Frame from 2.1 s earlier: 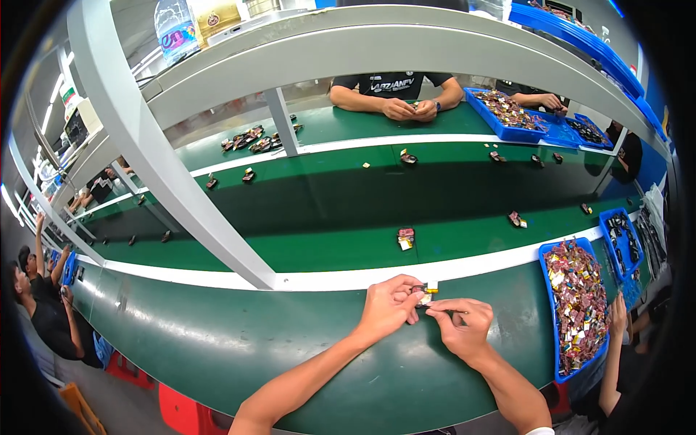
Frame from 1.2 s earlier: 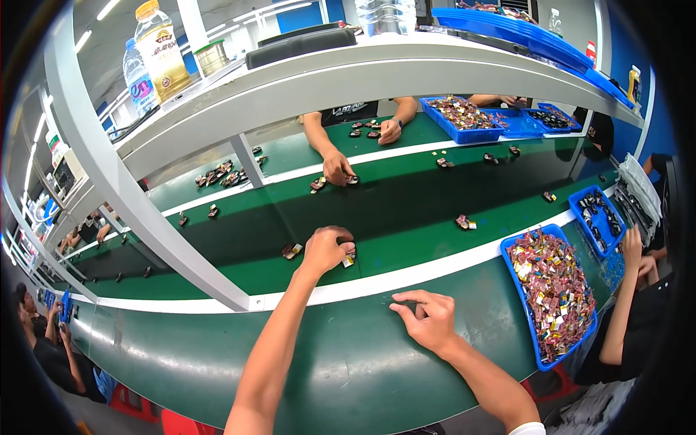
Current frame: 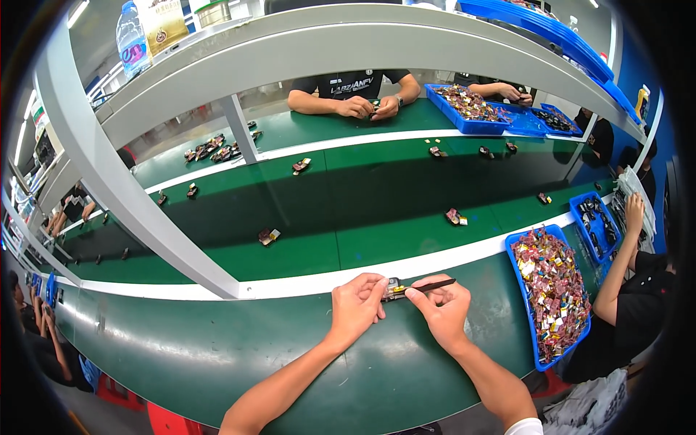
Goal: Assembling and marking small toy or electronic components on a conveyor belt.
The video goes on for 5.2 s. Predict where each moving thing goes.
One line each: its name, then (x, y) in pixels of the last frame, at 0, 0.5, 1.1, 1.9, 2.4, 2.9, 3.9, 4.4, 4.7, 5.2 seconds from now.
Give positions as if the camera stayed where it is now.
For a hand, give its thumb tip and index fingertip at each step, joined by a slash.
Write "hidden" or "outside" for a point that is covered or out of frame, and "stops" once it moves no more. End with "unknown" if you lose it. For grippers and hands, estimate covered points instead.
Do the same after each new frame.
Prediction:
black tweezers: (424, 288) (424, 290) (425, 288) (431, 287) (426, 295) (425, 295) (422, 297) (422, 300) (421, 306) (414, 311)
right hand: (411, 291)/(417, 287) (410, 290)/(416, 288) (412, 292)/(415, 287) (413, 290)/(418, 284) (408, 297)/(413, 294) (407, 297)/(412, 294) (405, 299)/(411, 299) (405, 299)/(409, 296) (402, 304)/(408, 303) (402, 306)/(404, 308)

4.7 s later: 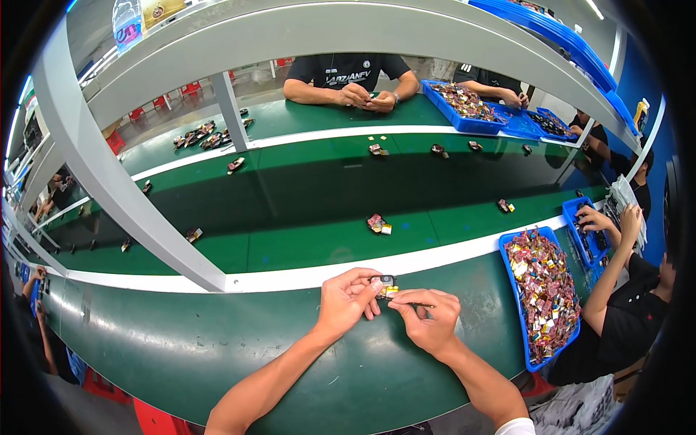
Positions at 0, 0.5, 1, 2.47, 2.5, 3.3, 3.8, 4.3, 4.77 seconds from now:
black tweezers: (413, 303) (407, 308) (409, 292) (403, 291) (403, 290) (426, 275) (420, 284) stops
small black electronic assembly: (385, 287) (386, 288) (331, 243) (242, 229) stops
small black electronic assembly: (378, 224) (378, 224) (378, 224) (402, 271) (402, 272) (354, 264) (365, 270) (375, 274) (371, 271)
left hand: (380, 283)/(382, 277) (378, 284)/(381, 279) (322, 240)/(323, 236) (358, 261)/(357, 261) (360, 263)/(359, 262) (373, 268)/(373, 265) (375, 271)/(373, 267) stops
right hand: (395, 301)/(400, 301) (394, 303)/(396, 305) (397, 292)/(403, 290) (390, 294)/(396, 294) (391, 293)/(397, 293) (421, 277)/(428, 273) (410, 285)/(416, 280) (403, 294)/(410, 288) (403, 289)/(410, 282)

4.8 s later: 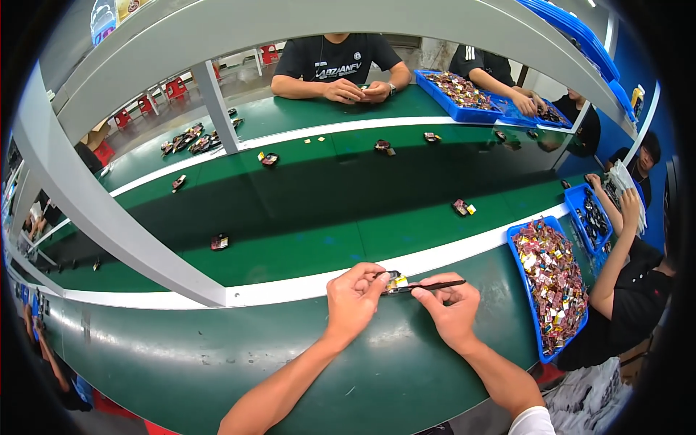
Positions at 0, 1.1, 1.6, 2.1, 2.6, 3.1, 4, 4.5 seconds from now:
left hand: (385, 277)/(383, 273) (394, 284)/(392, 276) (393, 283)/(393, 278) (392, 280)/(393, 278) (387, 279)/(394, 272) stops

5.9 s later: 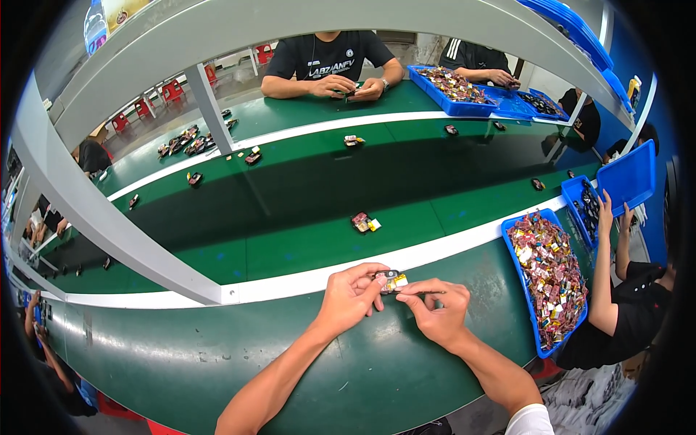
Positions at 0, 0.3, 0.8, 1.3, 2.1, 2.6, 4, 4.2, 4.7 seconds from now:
black tweezers: (419, 293) (414, 297) (412, 300) (409, 298) (410, 283) (409, 287) (421, 277) stops
small black electronic assembly: (391, 282) (389, 283) (391, 286) (413, 291) (271, 227) (208, 250) stops
small black electronic assembly: (364, 223) (364, 223) (364, 223) (364, 223) (364, 223) (339, 242) (395, 287) stops
left hand: (385, 280)/(390, 271) (388, 284)/(389, 275) (384, 285)/(388, 276) (381, 277)/(385, 274) (249, 210)/(246, 213) (308, 225)/(301, 222) (380, 281)/(379, 271) stops

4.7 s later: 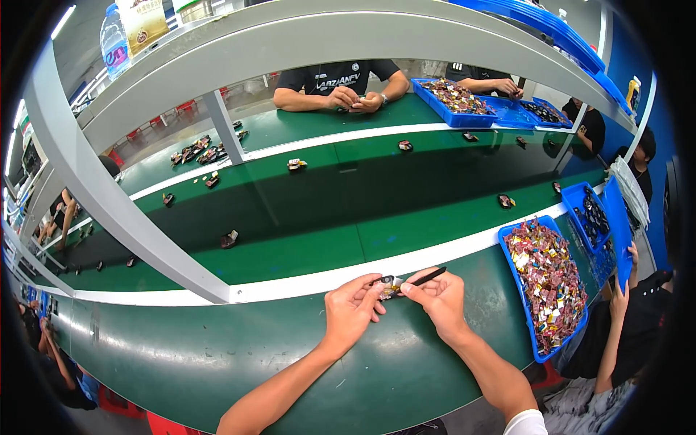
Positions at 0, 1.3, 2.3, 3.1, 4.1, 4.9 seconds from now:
black tweezers: (420, 281) (417, 290) (406, 304) (393, 294) hidden (407, 286)
small black electronic assembly: (389, 287) (386, 289) (388, 289) (268, 230) (240, 244) (240, 244)
small black electronic assembly: (506, 201) (506, 201) (506, 201) (506, 201) (471, 214) (381, 280)
left hand: (381, 286)/(380, 276) (377, 285)/(382, 276) (379, 288)/(382, 279) (259, 224)/(252, 222) (454, 213)/(446, 208) (357, 273)/(356, 277)
right hand: (406, 287)/(408, 282) (400, 293)/(405, 290) (395, 302)/(396, 300) (386, 293)/(392, 288) (383, 305)/(386, 302) (395, 292)/(400, 286)

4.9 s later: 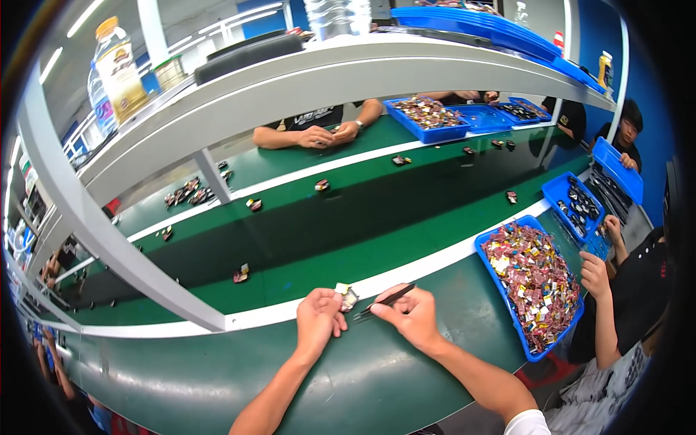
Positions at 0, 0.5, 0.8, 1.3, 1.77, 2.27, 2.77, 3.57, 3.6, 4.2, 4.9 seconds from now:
black tweezers: (386, 301) (391, 305) (388, 307) (392, 301) (393, 301) (394, 304) (391, 310) (389, 311) (389, 311) (389, 311) (385, 319)
left hand: (340, 294)/(340, 297) (354, 303)/(355, 300) (354, 303)/(355, 300) (357, 305)/(357, 299) (357, 306)/(359, 298) (354, 305)/(360, 300) (354, 306)/(360, 302) (352, 305)/(357, 300) (352, 305)/(357, 300) (356, 306)/(361, 299) (360, 307)/(361, 301)
right hand: (374, 308)/(379, 301) (379, 310)/(384, 305) (379, 310)/(384, 303) (383, 305)/(385, 301) (382, 306)/(386, 301) (380, 310)/(385, 306) (377, 315)/(380, 312) (377, 316)/(387, 320) (377, 316)/(386, 319) (378, 314)/(382, 314) (375, 320)/(376, 320)

